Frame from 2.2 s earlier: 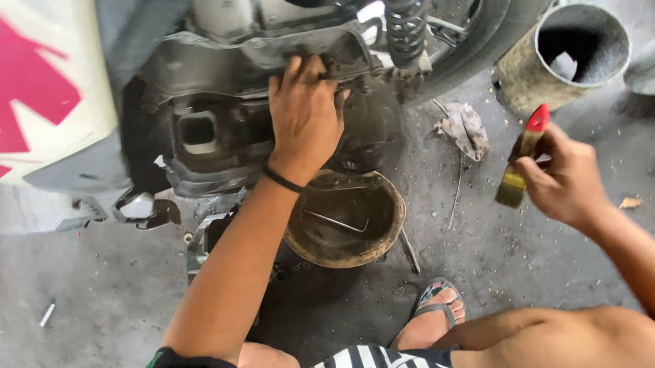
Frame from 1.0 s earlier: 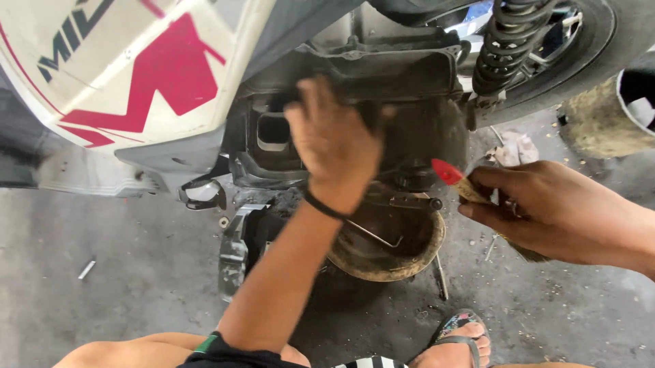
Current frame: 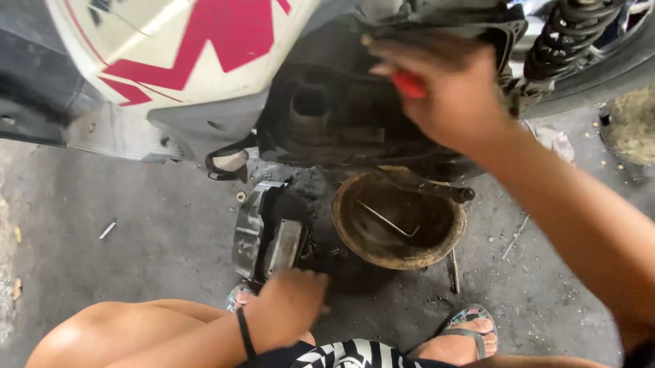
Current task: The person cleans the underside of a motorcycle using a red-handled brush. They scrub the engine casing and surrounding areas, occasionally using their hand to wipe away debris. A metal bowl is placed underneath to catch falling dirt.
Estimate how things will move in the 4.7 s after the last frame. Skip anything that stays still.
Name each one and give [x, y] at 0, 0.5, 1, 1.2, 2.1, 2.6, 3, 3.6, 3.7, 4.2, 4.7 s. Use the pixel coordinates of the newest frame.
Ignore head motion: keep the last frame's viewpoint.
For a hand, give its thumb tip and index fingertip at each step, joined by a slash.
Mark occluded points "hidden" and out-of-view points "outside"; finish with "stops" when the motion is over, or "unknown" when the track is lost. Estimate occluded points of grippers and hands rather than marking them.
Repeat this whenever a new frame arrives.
red-handled paintbrush: [394, 67] [408, 51] [388, 79] [387, 83] [399, 88] [408, 77] [390, 97] [406, 80] [381, 91] [437, 78] [434, 83]
left hand: [329, 313]/[315, 293] [305, 293]/[299, 281] [309, 286]/[298, 272] [310, 286]/[302, 266] [350, 231]/[345, 235] [321, 267]/[310, 253] [324, 265]/[319, 250] [345, 254]/[350, 241] [343, 253]/[345, 238] [344, 260]/[339, 238] [340, 253]/[352, 229]
right hand: [379, 66]/[374, 51] [382, 56]/[387, 63] [371, 90]/[376, 89] [366, 87]/[374, 91] [374, 106]/[373, 91] [391, 83]/[405, 86] [379, 109]/[372, 114] [386, 86]/[408, 79] [365, 93]/[369, 96] [432, 81]/[447, 79] [419, 101]/[413, 102]

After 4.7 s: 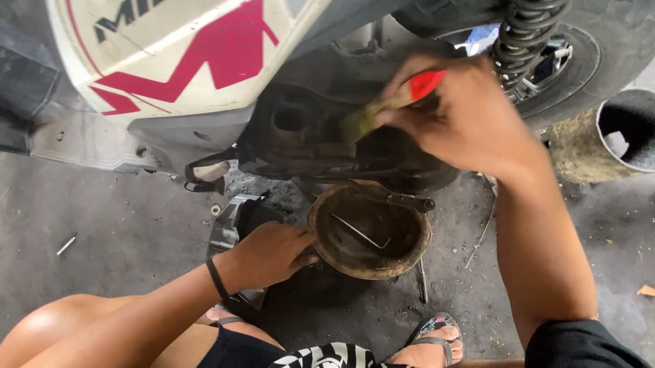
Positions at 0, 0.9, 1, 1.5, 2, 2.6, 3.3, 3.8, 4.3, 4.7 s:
red-handled paintbrush: [392, 104] [477, 105] [455, 110] [468, 105] [468, 118] [462, 117] [455, 125] [469, 138] [488, 112] [490, 108]
left hand: [315, 259]/[325, 236] [296, 275]/[297, 259] [296, 278]/[298, 259] [290, 275]/[294, 252] [292, 276]/[295, 249] [289, 273]/[292, 250] [290, 274]/[291, 249] [289, 277]/[292, 251] stops
right hand: [380, 119]/[376, 119] [462, 120]/[478, 104] [448, 120]/[457, 112] [469, 108]/[465, 110] [478, 127]/[467, 122] [460, 124]/[460, 124] [466, 126]/[440, 131] [488, 148]/[460, 143] [484, 121]/[481, 112] [469, 118]/[475, 106]

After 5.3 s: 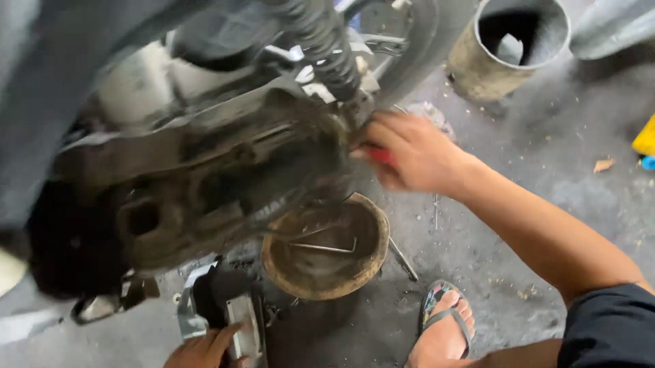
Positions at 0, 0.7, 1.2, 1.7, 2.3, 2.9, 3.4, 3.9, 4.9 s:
red-handled paintbrush: [366, 149] [344, 160] [345, 162] [345, 157] [341, 150] [418, 136] [430, 126] [392, 105] [401, 121]
left hand: [250, 352]/[241, 325] [252, 356]/[242, 329] [250, 355]/[237, 326] [255, 363]/[234, 324] [248, 365]/[233, 323] [244, 356]/[230, 328] [248, 338]/[232, 320] [233, 345]/[225, 315] [243, 345]/[232, 315]
right hand: [364, 153]/[362, 147] [349, 175]/[339, 166] [352, 175]/[345, 156] [335, 170]/[339, 163] [342, 162]/[330, 154] [413, 119]/[454, 141] [431, 117]/[438, 131] [386, 105]/[382, 110] [396, 116]/[422, 138]

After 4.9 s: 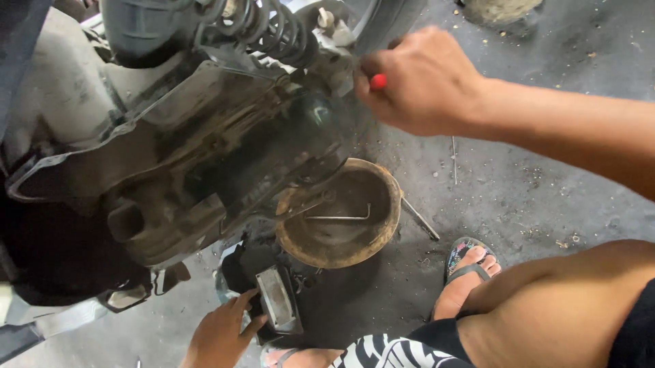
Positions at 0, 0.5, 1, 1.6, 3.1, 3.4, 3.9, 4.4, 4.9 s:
red-handled paintbrush: [368, 78] [351, 87] [373, 61] [414, 75] [276, 149] [255, 182] [207, 188] [264, 159] [236, 153]
right hand: [362, 73]/[397, 93] [348, 111]/[366, 94] [373, 86]/[376, 71] [396, 53]/[407, 83] [273, 158]/[262, 156] [267, 192]/[249, 197] [228, 187]/[208, 207] [282, 157]/[256, 169] [242, 175]/[236, 172]

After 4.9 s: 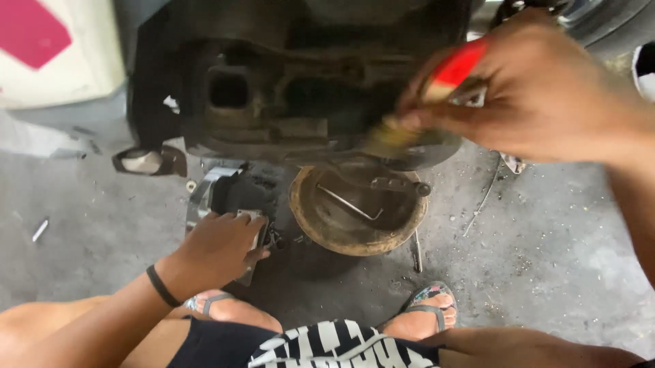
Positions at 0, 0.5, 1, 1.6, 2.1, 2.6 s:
red-handled paintbrush: [425, 100] [337, 70] [375, 73] [274, 122] [306, 71] [355, 63]
left hand: [264, 252]/[264, 220] [268, 256]/[266, 226] [270, 259]/[263, 231] [267, 266]/[263, 228] [259, 270]/[252, 239] [260, 266]/[254, 235]
right hand: [411, 125]/[403, 118] [304, 101]/[308, 80] [350, 113]/[341, 81] [259, 136]/[265, 142] [278, 97]/[275, 82] [339, 81]/[353, 69]

